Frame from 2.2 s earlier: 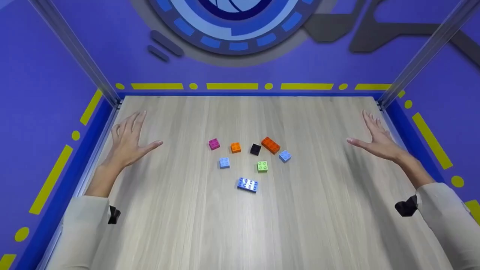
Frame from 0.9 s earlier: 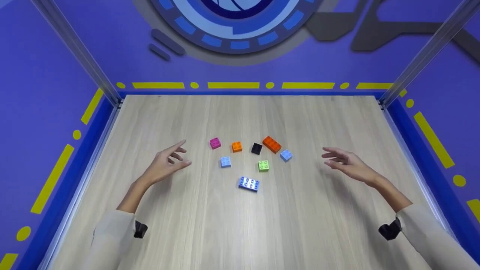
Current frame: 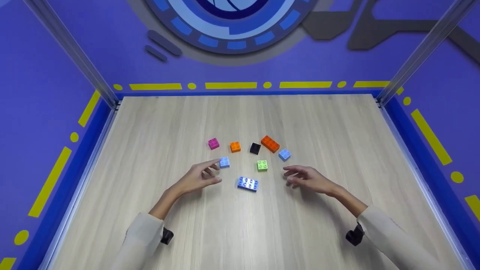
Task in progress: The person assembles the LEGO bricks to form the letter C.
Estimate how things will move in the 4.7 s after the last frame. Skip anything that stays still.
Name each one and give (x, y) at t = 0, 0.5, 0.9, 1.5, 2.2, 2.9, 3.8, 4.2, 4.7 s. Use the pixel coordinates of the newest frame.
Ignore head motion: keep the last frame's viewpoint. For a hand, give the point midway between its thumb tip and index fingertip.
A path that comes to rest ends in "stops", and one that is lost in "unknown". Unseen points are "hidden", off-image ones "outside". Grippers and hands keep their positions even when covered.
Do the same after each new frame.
left hand: (223, 172) (237, 176) (244, 182) (247, 184) stops
right hand: (289, 177) (275, 179) (266, 183) (259, 187) (259, 184) (260, 181) (264, 168) stops

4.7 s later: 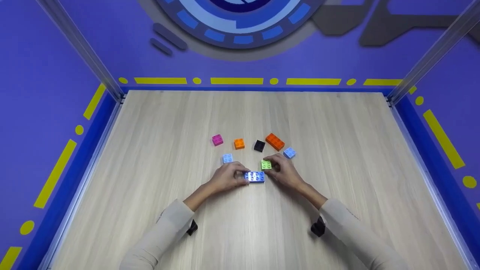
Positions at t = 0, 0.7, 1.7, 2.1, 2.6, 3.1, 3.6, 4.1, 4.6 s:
lime green square LEGO brick: (266, 165) (271, 168) (266, 174) stops
left hand: (252, 180) (253, 180) (253, 180) (252, 180) (253, 180) (253, 180) (253, 180) (253, 181) (253, 167)
right hand: (267, 168) (271, 171) (267, 177) (266, 177) stops

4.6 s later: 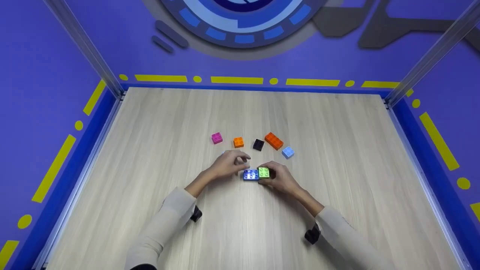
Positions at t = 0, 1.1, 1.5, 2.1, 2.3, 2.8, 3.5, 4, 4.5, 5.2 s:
black square LEGO brick: (258, 144) (258, 145) (258, 146) (259, 147) (259, 148) (259, 152) (253, 152) (246, 155) (243, 160) (242, 169)
left hand: (252, 165) (262, 149) (262, 150) (263, 150) (264, 150) (262, 154) (257, 155) (250, 158) (246, 164) (246, 173)

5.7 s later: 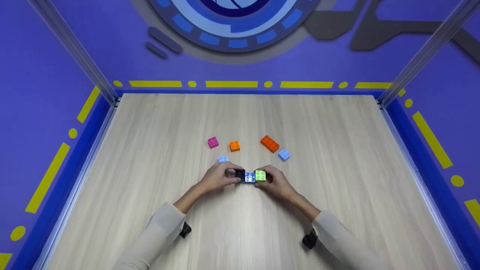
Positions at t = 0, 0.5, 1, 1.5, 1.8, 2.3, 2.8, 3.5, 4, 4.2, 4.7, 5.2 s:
left hand: (244, 177) (244, 178) (246, 178) (246, 178) (245, 179) (245, 174) (236, 153) (237, 149) (237, 149) (236, 149) (236, 148) (239, 152)

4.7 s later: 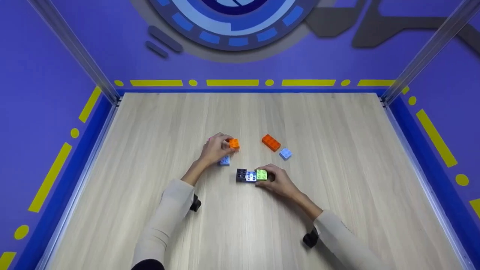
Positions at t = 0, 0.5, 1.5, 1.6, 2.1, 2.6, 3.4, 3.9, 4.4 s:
orange square LEGO brick: (234, 143) (238, 147) (240, 164) (239, 165) (240, 168) stops
left hand: (237, 147) (240, 151) (243, 169) (243, 170) (243, 172) (245, 174) stops

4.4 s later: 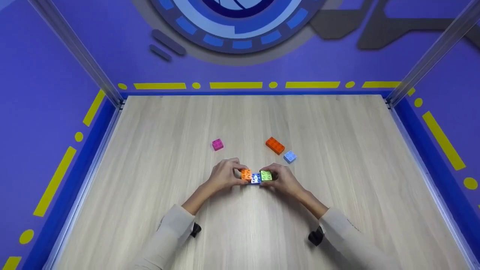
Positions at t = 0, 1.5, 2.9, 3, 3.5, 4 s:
light blue square LEGO brick: (229, 165) (229, 165) (234, 160) (236, 160) (244, 165) (245, 171)
left hand: (251, 179) (228, 166) (238, 163) (241, 164) (249, 170) (250, 175)

